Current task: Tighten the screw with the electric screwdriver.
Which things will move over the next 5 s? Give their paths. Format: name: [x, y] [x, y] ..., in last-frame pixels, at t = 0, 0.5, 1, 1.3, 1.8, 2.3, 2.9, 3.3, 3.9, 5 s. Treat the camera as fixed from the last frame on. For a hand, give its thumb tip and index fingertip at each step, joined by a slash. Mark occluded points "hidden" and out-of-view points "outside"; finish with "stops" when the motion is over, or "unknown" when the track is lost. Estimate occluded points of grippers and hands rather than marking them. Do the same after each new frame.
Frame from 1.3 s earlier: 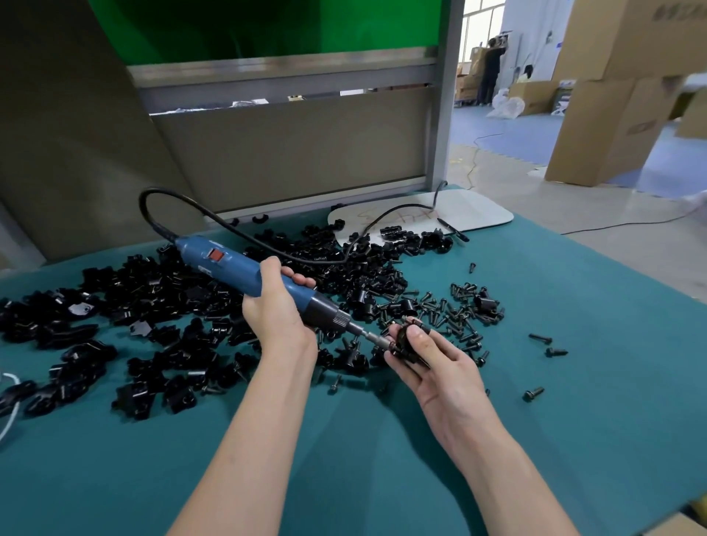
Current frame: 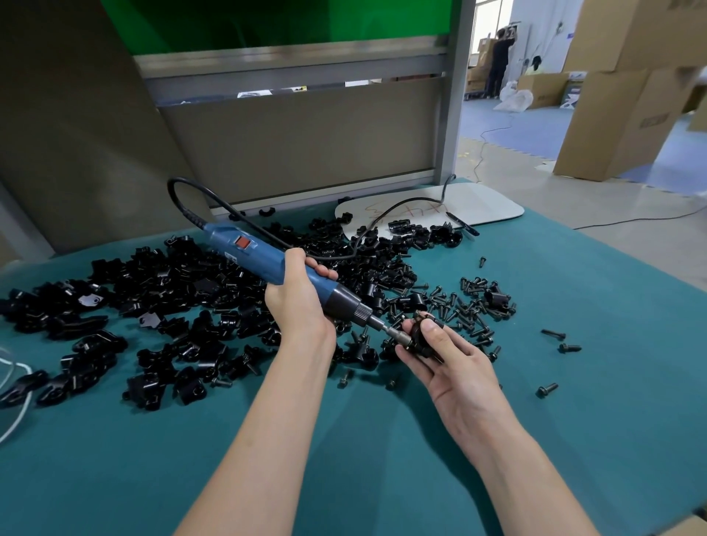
blue corded electric screwdriver: [289, 275] [292, 274] [286, 282] [277, 278] [277, 269] [241, 272] [278, 279] [280, 287] [285, 292] [287, 289]
left hand: [311, 252]/[308, 264] [315, 254]/[310, 266] [298, 262]/[293, 270] [289, 258]/[281, 266] [292, 249]/[284, 257] [249, 242]/[243, 254] [288, 254]/[283, 264] [288, 265]/[281, 272] [290, 273]/[282, 278] [294, 270]/[291, 277]
right hand: [423, 327]/[411, 320] [423, 328]/[411, 321] [407, 327]/[406, 307] [393, 326]/[396, 305] [393, 333]/[398, 307] [399, 340]/[401, 316] [396, 337]/[396, 317] [393, 338]/[399, 316] [388, 344]/[392, 323] [392, 342]/[391, 323]

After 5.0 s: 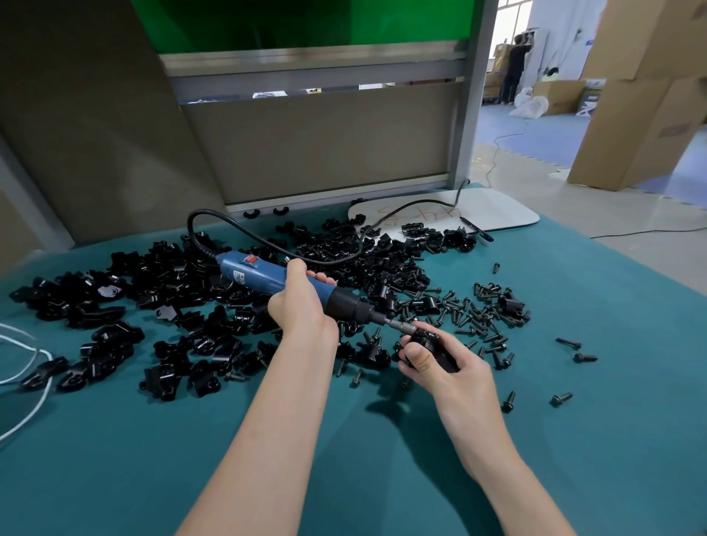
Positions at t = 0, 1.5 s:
blue corded electric screwdriver: [303, 287] [287, 304]
left hand: [311, 269]/[308, 275] [289, 281]/[281, 290]

